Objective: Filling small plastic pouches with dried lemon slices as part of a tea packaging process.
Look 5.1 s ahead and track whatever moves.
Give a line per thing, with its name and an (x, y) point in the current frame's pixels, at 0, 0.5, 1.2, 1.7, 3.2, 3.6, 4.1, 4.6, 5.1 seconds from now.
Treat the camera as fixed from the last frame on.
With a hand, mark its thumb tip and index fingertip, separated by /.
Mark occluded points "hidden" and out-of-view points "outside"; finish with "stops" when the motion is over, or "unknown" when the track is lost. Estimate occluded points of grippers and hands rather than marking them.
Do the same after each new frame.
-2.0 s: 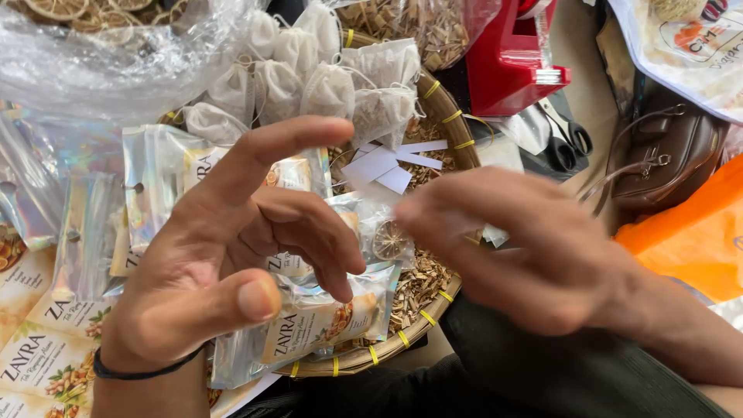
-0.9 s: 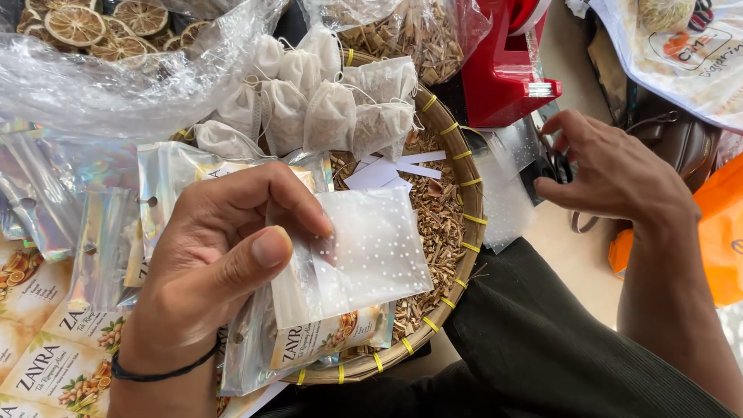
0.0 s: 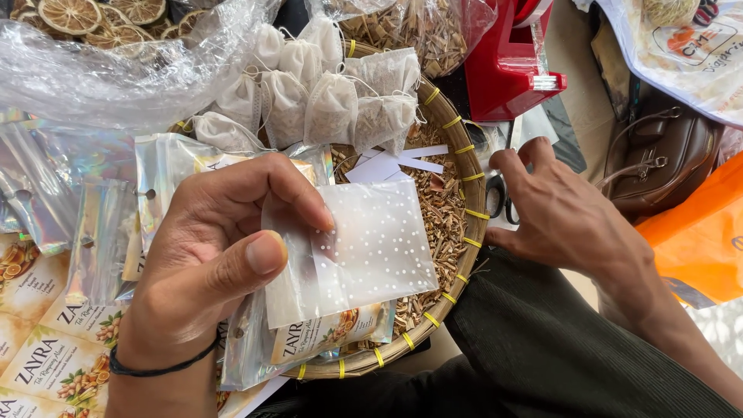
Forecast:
translucent white-dotted plastic pouch: (352, 248) (344, 251) (296, 223) (297, 223) (220, 235) (214, 231) (218, 232) (195, 213) (204, 222)
left hand: (274, 250)/(324, 227) (261, 254)/(325, 224) (180, 222)/(258, 192) (279, 230)/(264, 206) (169, 145)/(164, 129) (164, 138)/(176, 111) (170, 139)/(185, 117) (184, 261)/(189, 119) (234, 264)/(246, 121)
right hand: (485, 239)/(494, 168) (490, 220)/(499, 169) (485, 218)/(495, 169) (493, 209)/(491, 138) (220, 182)/(187, 171) (222, 195)/(160, 189) (236, 199)/(187, 185) (217, 178)/(208, 180) (206, 218)/(197, 221)

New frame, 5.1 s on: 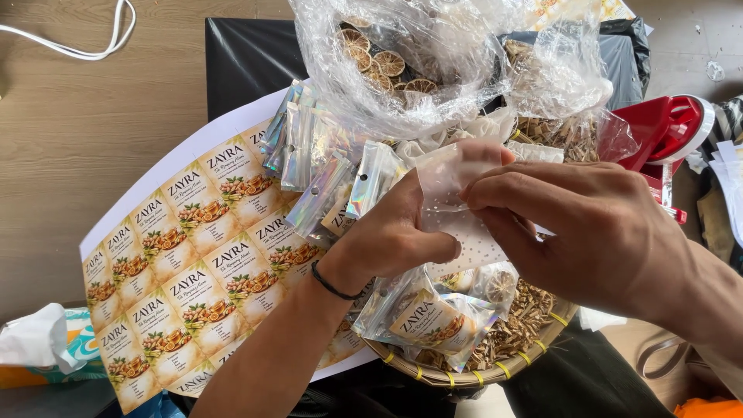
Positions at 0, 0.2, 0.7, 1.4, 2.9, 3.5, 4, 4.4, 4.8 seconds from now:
translucent white-dotted plastic pouch: (460, 209) (454, 204) (449, 198) (458, 188) (457, 177) (441, 161) (444, 163) (448, 165) (454, 170)
left hand: (453, 243)/(510, 162) (455, 245)/(510, 154) (458, 247)/(507, 148) (461, 245)/(511, 156) (491, 227)/(494, 206) (476, 196)/(479, 162) (476, 203)/(481, 166) (478, 208)/(486, 167) (478, 214)/(492, 168)
right hand: (475, 206)/(475, 205) (474, 206)/(465, 202) (468, 203)/(458, 200) (467, 223)/(461, 221) (475, 211)/(459, 206) (553, 132)/(534, 139) (520, 196)/(525, 184) (516, 203)/(527, 185) (530, 205)/(539, 195)

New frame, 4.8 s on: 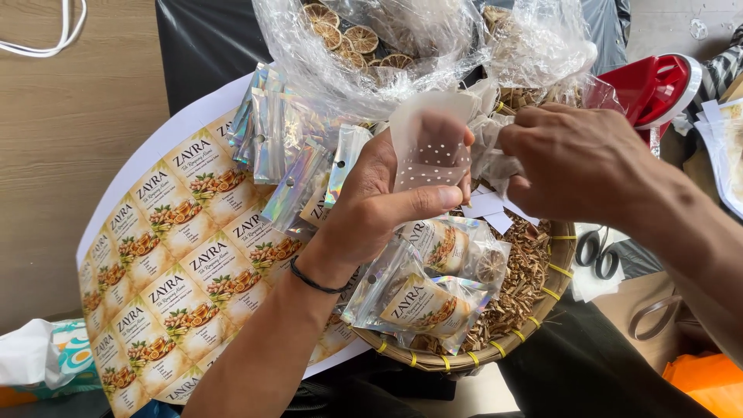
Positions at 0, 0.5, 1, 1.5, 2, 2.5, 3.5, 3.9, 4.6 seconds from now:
translucent white-dotted plastic pouch: (430, 149) (441, 151) (444, 156) (455, 165) (461, 172) (458, 175) (447, 169) (454, 176) (438, 181)
white drawstring tea bag: (490, 144) (537, 132) hidden hidden hidden hidden (509, 194) hidden hidden
left hand: (458, 194)/(470, 143) (464, 202)/(475, 154) (471, 203)/(478, 159) (481, 209)/(491, 168) (489, 212)/(493, 174) (487, 218)/(497, 182) (479, 200)/(489, 166) (485, 208)/(497, 167) (481, 208)/(494, 156)
right hand: (516, 180)/(525, 168) (552, 134)/(525, 124) (539, 115)/(539, 91) (497, 157)/(505, 109) (483, 149)/(516, 126) (481, 150)/(516, 118) (477, 199)/(459, 159) (491, 168)/(483, 165) (485, 185)/(431, 178)

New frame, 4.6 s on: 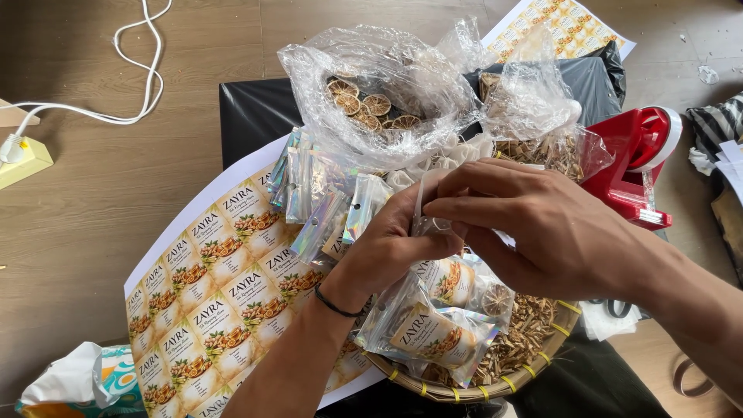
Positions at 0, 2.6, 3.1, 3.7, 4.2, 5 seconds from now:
left hand: (466, 240)/(475, 198) (455, 238)/(466, 205) (453, 238)/(463, 204) (445, 241)/(454, 209) (445, 253)/(466, 217) (449, 257)/(471, 218)

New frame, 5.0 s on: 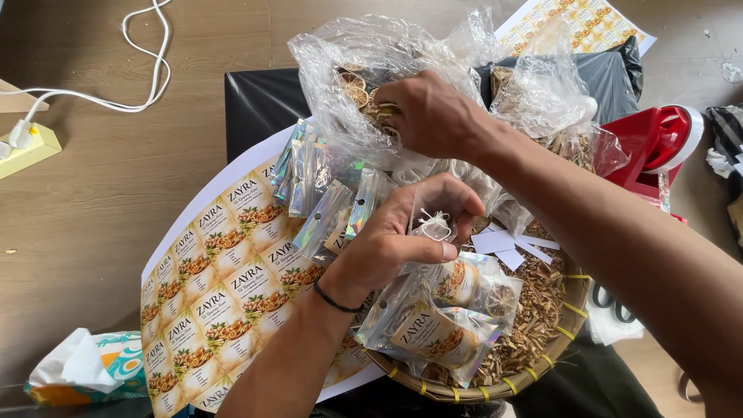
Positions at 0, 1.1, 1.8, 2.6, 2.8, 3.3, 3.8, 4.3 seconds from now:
translucent white-dotted plastic pouch: (433, 224) (426, 218) (411, 219) (411, 224) stops
white drawstring tea bag: (432, 235) (424, 229) (414, 228) (416, 236) stops
dried lemon slice: hidden (431, 105) (435, 202) (421, 214) (419, 215) (419, 217) stops
left hand: (454, 257)/(478, 218) (442, 252)/(468, 207) (413, 246)/(454, 191) (411, 249)/(443, 200) (408, 250)/(452, 194) (405, 246)/(442, 197) (401, 248)/(445, 198) (403, 251)/(448, 199)
right hand: (393, 112)/(390, 126) (439, 107)/(419, 95) (446, 212)/(425, 184) (433, 212)/(408, 200) (432, 208)/(396, 196) (426, 217)/(401, 200) (432, 207)/(411, 196) (432, 214)/(414, 215)

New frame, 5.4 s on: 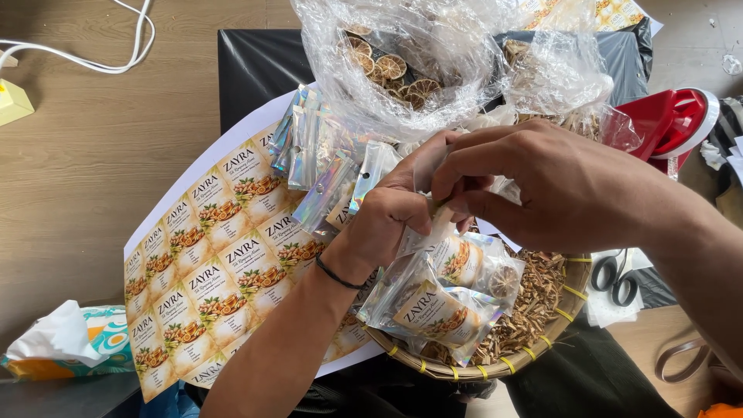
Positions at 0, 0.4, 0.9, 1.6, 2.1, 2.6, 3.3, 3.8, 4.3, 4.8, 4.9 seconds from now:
translucent white-dotted plastic pouch: (432, 211) (430, 210) (447, 169) (447, 172) (446, 172) (447, 177) (457, 166) (459, 161) (470, 165) (476, 169) (476, 169)
white drawstring tea bag: (435, 230) (434, 231) (444, 195) (449, 201) (450, 204) (451, 205) (458, 179) (459, 177) (468, 181) (475, 185) (475, 185)
dried lemon slice: (441, 210) (441, 209) (456, 181) (452, 190) (451, 193) (453, 200) (463, 183) (462, 178) (471, 179) (478, 181) (477, 181)
left hand: (427, 228)/(481, 164) (426, 226)/(478, 162) (462, 217)/(488, 157) (458, 221)/(487, 155) (461, 220)/(487, 157) (467, 220)/(487, 177) (458, 156)/(486, 129) (449, 147)/(481, 118) (454, 148)/(477, 137) (458, 150)/(476, 143) (457, 149)/(472, 144)
right hand: (456, 204)/(439, 208) (449, 211)/(433, 205) (469, 183)/(455, 160) (458, 183)/(448, 158) (458, 191)/(441, 164) (459, 203)/(445, 193) (472, 168)/(471, 136) (481, 158)/(480, 156) (499, 156)/(493, 152) (492, 156)/(496, 158) (493, 158)/(496, 157)

